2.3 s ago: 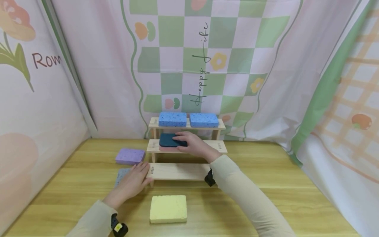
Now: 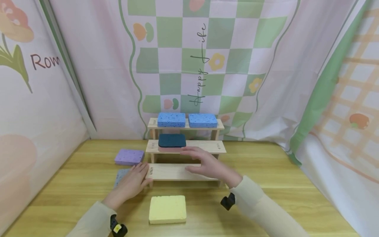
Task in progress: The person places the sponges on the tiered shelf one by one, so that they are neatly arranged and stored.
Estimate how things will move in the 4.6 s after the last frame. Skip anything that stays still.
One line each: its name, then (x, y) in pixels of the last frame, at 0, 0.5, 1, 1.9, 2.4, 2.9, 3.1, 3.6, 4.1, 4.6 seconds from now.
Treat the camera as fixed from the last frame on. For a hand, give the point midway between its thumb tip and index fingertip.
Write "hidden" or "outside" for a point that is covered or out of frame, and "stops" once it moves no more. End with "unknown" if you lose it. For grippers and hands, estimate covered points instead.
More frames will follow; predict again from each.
yellow sponge: (168, 209) (168, 209) (168, 209) (168, 209) (168, 209) (168, 209) (168, 209) (171, 204) (175, 197) (180, 187)
right hand: (190, 161) (188, 178) (186, 191) (181, 209) (181, 213) (181, 213) (181, 212) (184, 206) (190, 199) (196, 190)

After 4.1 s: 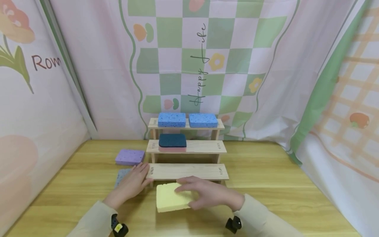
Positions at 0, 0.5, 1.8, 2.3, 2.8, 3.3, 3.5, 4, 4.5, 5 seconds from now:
yellow sponge: (175, 196) (180, 187) (197, 155) (203, 149) (206, 148) (207, 147) (206, 146) (206, 143) stops
right hand: (191, 199) (197, 189) (210, 159) (216, 152) (219, 150) (219, 149) (219, 148) stops

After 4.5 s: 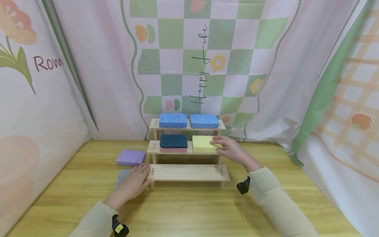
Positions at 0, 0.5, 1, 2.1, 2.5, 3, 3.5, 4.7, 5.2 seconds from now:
gray speckled sponge: (123, 180) (123, 180) (123, 180) (123, 180) (123, 180) (123, 180) (123, 180) (123, 180) (127, 186)
right hand: (221, 145) (221, 146) (222, 147) (231, 155) (235, 163) (234, 170) (232, 175) stops

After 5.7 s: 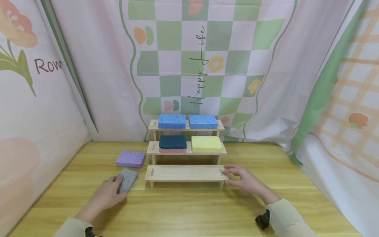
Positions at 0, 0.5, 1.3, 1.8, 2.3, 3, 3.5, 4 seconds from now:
gray speckled sponge: (124, 182) (125, 181) (124, 175) (140, 177) (157, 176) (182, 175) (197, 175) (201, 175)
left hand: (133, 184) (130, 181) (128, 176) (144, 179) (162, 177) (188, 176) (201, 175) (206, 175)

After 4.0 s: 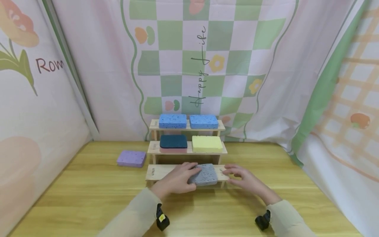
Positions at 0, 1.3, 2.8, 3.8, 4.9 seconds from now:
left hand: (207, 175) (210, 173) (182, 158) (143, 149) (141, 159)

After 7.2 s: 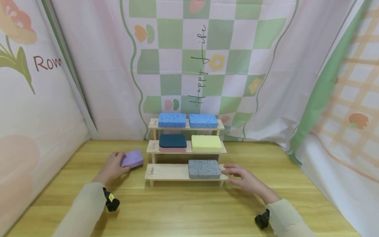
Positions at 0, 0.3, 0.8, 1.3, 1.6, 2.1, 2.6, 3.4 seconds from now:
purple sponge: (130, 159) (128, 159) (128, 160) (135, 165) (139, 168) (149, 168) (161, 170) (171, 169)
left hand: (136, 161) (134, 161) (134, 163) (140, 168) (144, 170) (155, 171) (167, 172) (178, 170)

